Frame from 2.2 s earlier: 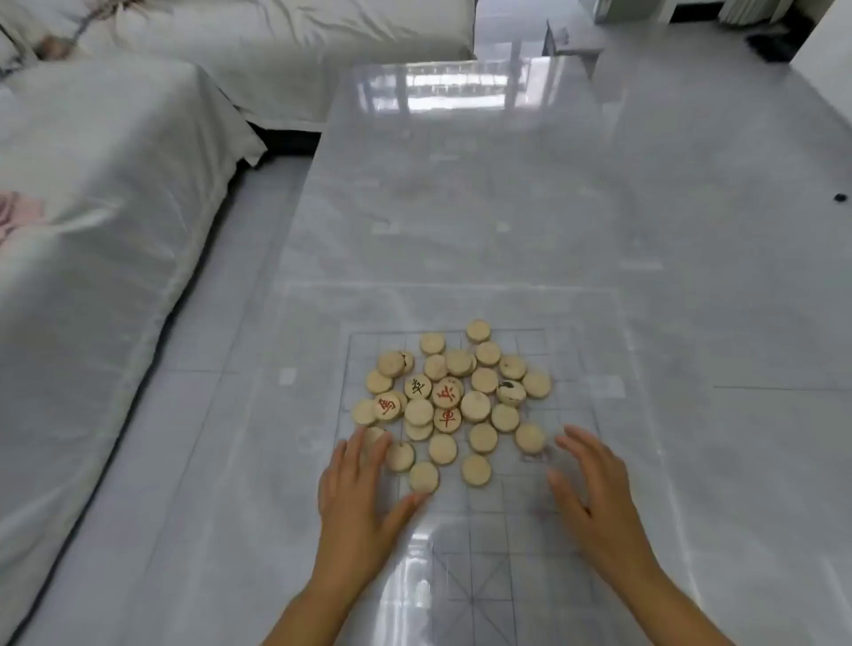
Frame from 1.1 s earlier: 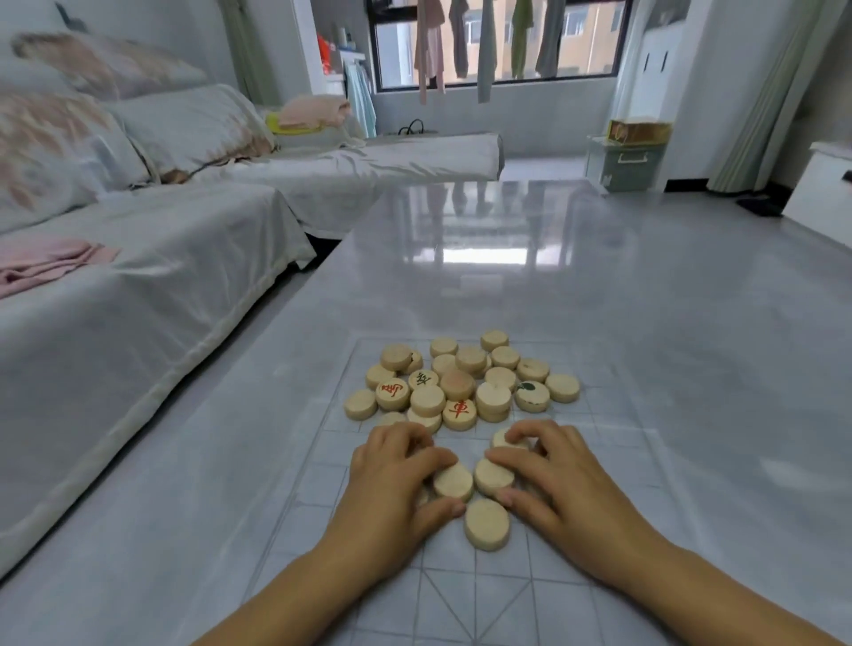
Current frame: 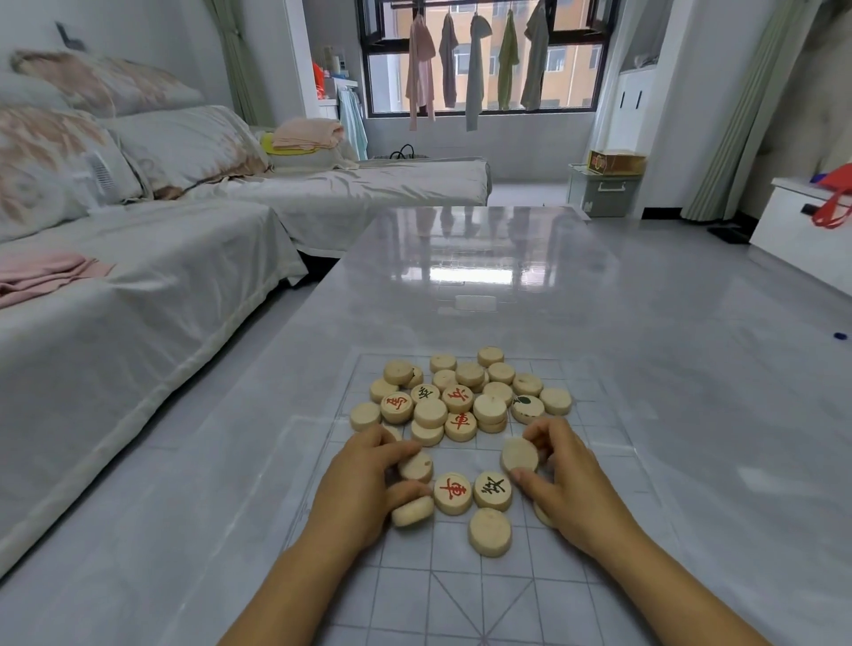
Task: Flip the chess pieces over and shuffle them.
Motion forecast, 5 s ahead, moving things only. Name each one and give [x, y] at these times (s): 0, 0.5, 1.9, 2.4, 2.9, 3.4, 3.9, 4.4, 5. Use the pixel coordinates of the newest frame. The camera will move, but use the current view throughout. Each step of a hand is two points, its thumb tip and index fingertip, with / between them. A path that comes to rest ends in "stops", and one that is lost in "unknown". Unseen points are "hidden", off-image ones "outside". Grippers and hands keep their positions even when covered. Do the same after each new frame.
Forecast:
red cannon chess piece: [413, 510] [432, 513] stops
black horse chess piece: [519, 456] [531, 475] [519, 458] stops
red general chess piece: [430, 412] [430, 412] [430, 412] [430, 412] [430, 412] [432, 412] [442, 452] [466, 446] [466, 446]
red soldier chess piece: hidden [388, 434] [392, 439] [385, 451] stops
black soldier chess piece: hidden hidden hidden [489, 407] [487, 408] [565, 434] hidden hidden [552, 443]
left hand: [430, 467]/[421, 424] [421, 447]/[410, 456] [397, 447]/[391, 408] [375, 423]/[371, 458] [388, 438]/[396, 410] [437, 430]/[433, 390] [448, 428]/[448, 442] [453, 419]/[444, 432] [445, 416]/[440, 418]
right hand: [511, 461]/[517, 441] [524, 459]/[531, 445] [478, 557]/[463, 510] [489, 498]/[479, 494] [487, 416]/[472, 382] [573, 423]/[566, 427] [520, 414]/[510, 392] [489, 406]/[500, 409] [601, 419]/[615, 453]

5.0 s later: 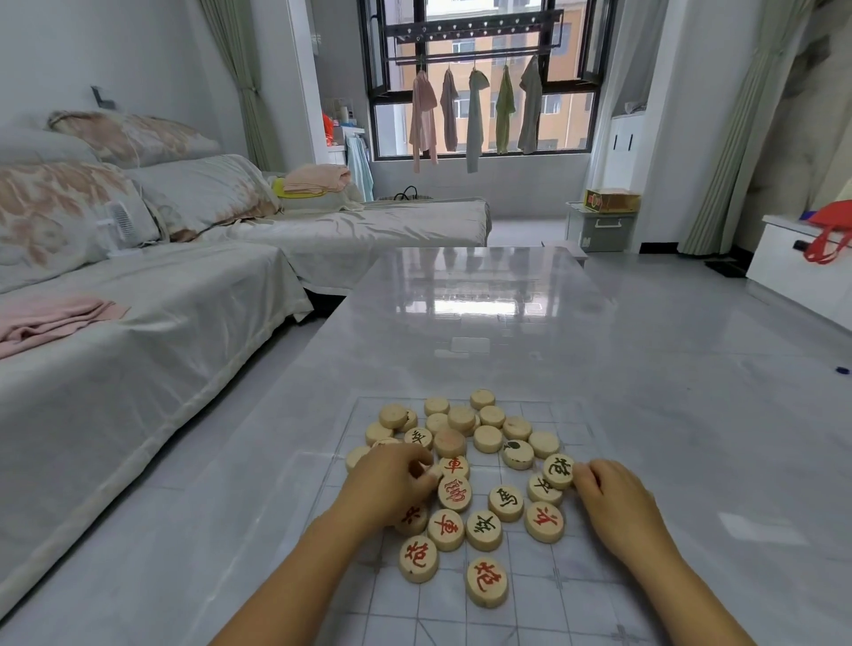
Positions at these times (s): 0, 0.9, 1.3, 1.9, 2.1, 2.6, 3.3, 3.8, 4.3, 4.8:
red elephant chess piece: hidden hidden hidden hidden hidden [490, 416] [490, 416] [493, 415] [507, 421] [506, 424]
left hand: [435, 460]/[431, 462] [370, 457]/[375, 420] [406, 463]/[396, 449] [366, 454]/[373, 439] [371, 458]/[355, 440] [334, 441]/[336, 465] [405, 458]/[401, 436] [404, 456]/[397, 458] [370, 450]/[389, 437] [388, 466]/[409, 455]
right hand: [584, 463]/[597, 498] [539, 435]/[541, 425] [554, 434]/[550, 423] [505, 446]/[510, 429] [499, 438]/[509, 426] [536, 424]/[533, 417] [532, 436]/[526, 439] [488, 413]/[486, 396] [520, 400]/[527, 429] [472, 443]/[477, 422]

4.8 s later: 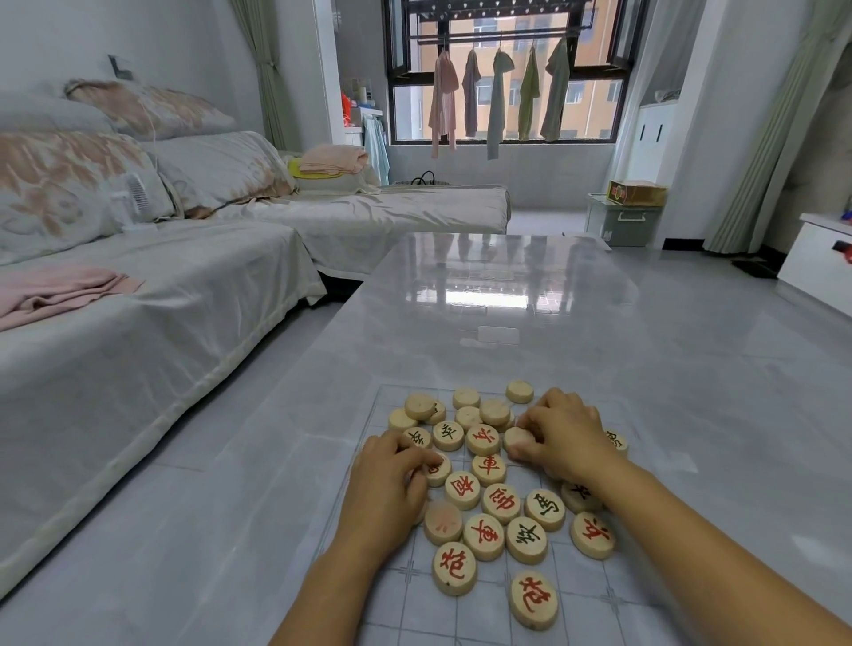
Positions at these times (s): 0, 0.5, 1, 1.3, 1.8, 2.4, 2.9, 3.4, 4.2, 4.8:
red advisor chess piece: hidden hidden [656, 533] [637, 603] stops
red horse chess piece: [435, 468] hidden hidden hidden hidden hidden [421, 480] stops
black advisor chess piece: hidden hidden hidden hidden hidden [460, 430] [473, 618] stops
black chariot chess piece: hidden hidden hidden hidden hidden [523, 395] [523, 395] [523, 395] [464, 395] [577, 448]
left hand: [416, 462]/[438, 451] [455, 466]/[461, 447] [429, 449]/[421, 432] [433, 436]/[437, 421] [481, 417]/[477, 395] [474, 437]/[471, 412] [481, 641]/[467, 564] [485, 630]/[481, 587] [418, 412]/[416, 385] [378, 482]/[387, 484]
right hand: [506, 441]/[511, 419] [486, 433]/[488, 406] [628, 540]/[636, 521] [588, 447]/[581, 419] [503, 405]/[494, 387] [636, 576]/[630, 588] [659, 579]/[645, 575] [665, 627]/[681, 610] [472, 401]/[464, 368] [592, 440]/[573, 481]

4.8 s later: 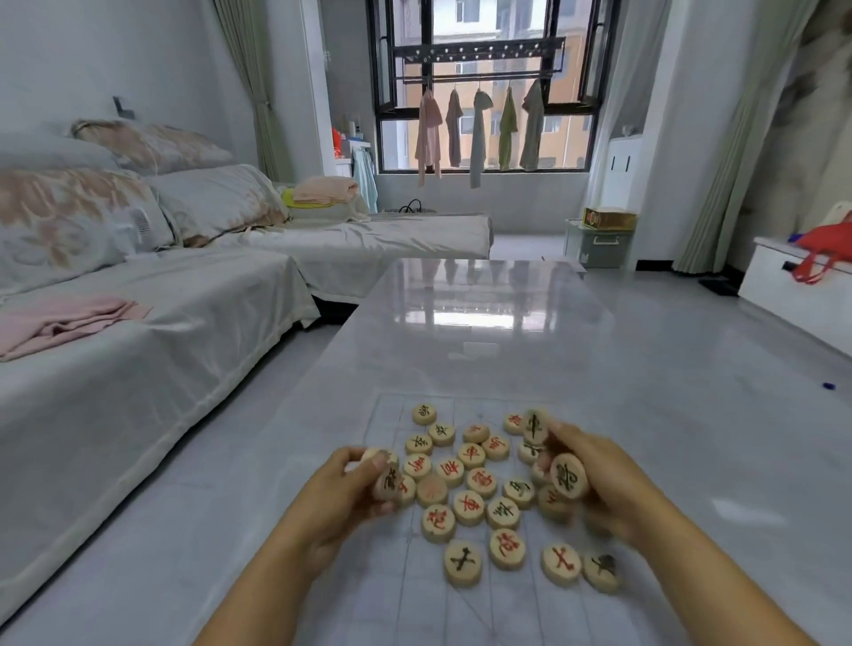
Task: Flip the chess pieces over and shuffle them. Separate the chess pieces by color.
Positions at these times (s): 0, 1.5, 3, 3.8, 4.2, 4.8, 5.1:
red advisor chess piece: [560, 562] [571, 573] hidden [671, 575] stops
black advisor chess piece: [531, 450] [531, 450] [531, 450] [531, 450] [531, 450] [503, 491] [486, 515]
black advisor chess piece: [462, 562] hidden [383, 547] [328, 545] stops
black general chess piece: [568, 476] [543, 625] hidden hidden hidden hidden hidden
black chariot chess piece: [535, 426] [501, 596] hidden hidden hidden hidden hidden
left hand: [384, 459]/[391, 463] [525, 635]/[498, 526] [501, 608]/[478, 529] [496, 631]/[486, 524] outside/[509, 545] [474, 645]/[477, 543] [486, 637]/[469, 541]
right hand: [546, 420]/[533, 452] [560, 577]/[565, 514] [528, 611]/[519, 529] [480, 576]/[466, 513] [595, 533]/[572, 485] [498, 545]/[515, 481] [462, 538]/[451, 486]

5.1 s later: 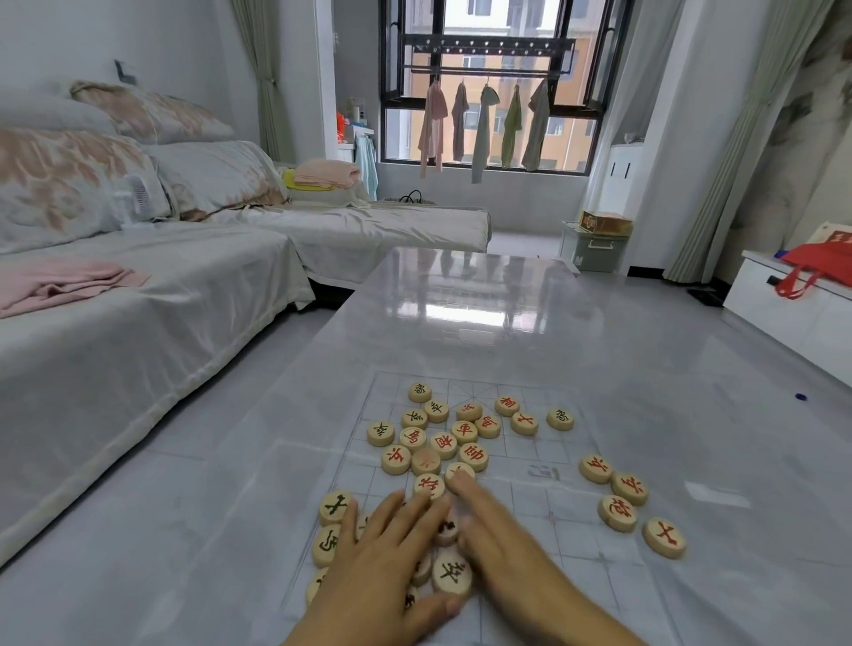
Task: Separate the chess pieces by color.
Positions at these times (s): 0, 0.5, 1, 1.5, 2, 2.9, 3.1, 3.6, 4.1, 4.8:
red advisor chess piece: [664, 537] [664, 537] [664, 537] [664, 537] [664, 537] [664, 537] [664, 537] [664, 537] [664, 537] [642, 519]
black advisor chess piece: [476, 488] [445, 525] [425, 519] [425, 519] [425, 519] [432, 517] [432, 517] [424, 473] [417, 436] [425, 437]
black advisor chess piece: [337, 507] [337, 507] [337, 507] [337, 507] [337, 507] hidden hidden [318, 452] [339, 398] [341, 398]
left hand: [475, 587]/[464, 501] [448, 560]/[454, 504] [439, 595]/[447, 549] [453, 555]/[437, 547] [447, 539]/[442, 541] [438, 556]/[386, 467] [424, 526]/[376, 456] [414, 528]/[375, 452] [407, 451]/[378, 394] [506, 516]/[498, 462]
right hand: [456, 500]/[447, 455] [548, 474]/[534, 438] [424, 468]/[403, 427] [477, 443]/[460, 429] [435, 446]/[425, 440] [406, 444]/[389, 427] [417, 461]/[399, 450] [406, 529]/[402, 455] [406, 446]/[408, 398] [630, 494]/[628, 467]

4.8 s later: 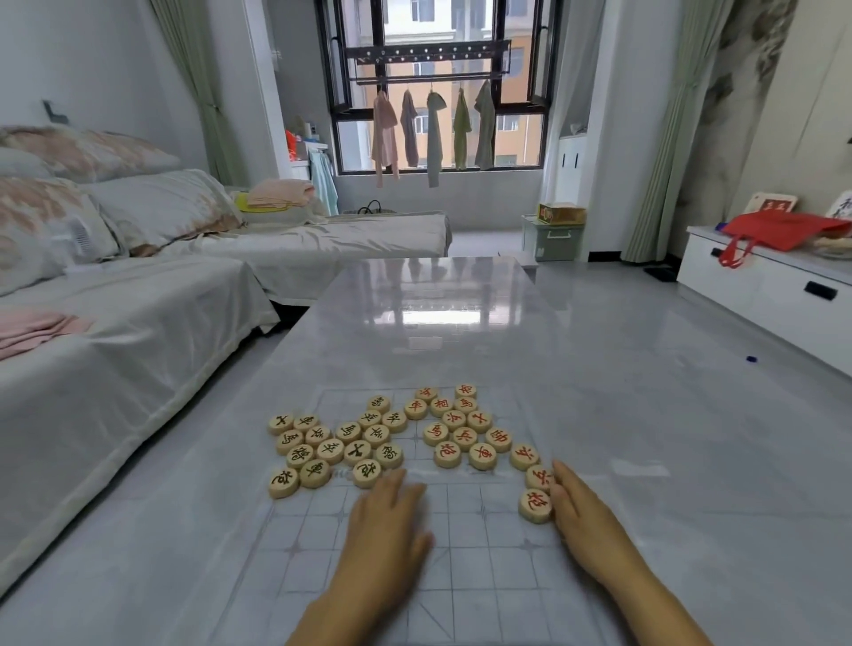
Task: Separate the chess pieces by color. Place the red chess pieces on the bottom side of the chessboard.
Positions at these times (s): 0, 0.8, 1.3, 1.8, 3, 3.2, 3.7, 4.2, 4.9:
red cannon chess piece: [535, 503] [507, 496] stops
red general chess piece: [498, 438] [498, 438] [498, 438] [498, 438] [498, 438] [504, 444] [418, 550] [397, 579] [397, 633]
red advisor chess piece: [560, 505] [541, 495] [540, 495] [540, 496] [540, 496] [540, 496] [540, 495] [526, 553] [458, 622]
left hand: [434, 516]/[426, 466] [436, 427]/[434, 419] [438, 401]/[458, 392] [395, 379]/[400, 367] [464, 400]/[470, 387] [507, 438]/[504, 415] [438, 542]/[447, 511] [410, 608]/[408, 535] outside/[412, 593]
right hand: [549, 479]/[552, 453] [539, 490]/[548, 450] [523, 472]/[542, 433] [539, 467]/[554, 427] [559, 472]/[557, 429] [561, 470]/[558, 429] [535, 489]/[544, 471] [522, 570]/[503, 539] [450, 643]/[428, 581]

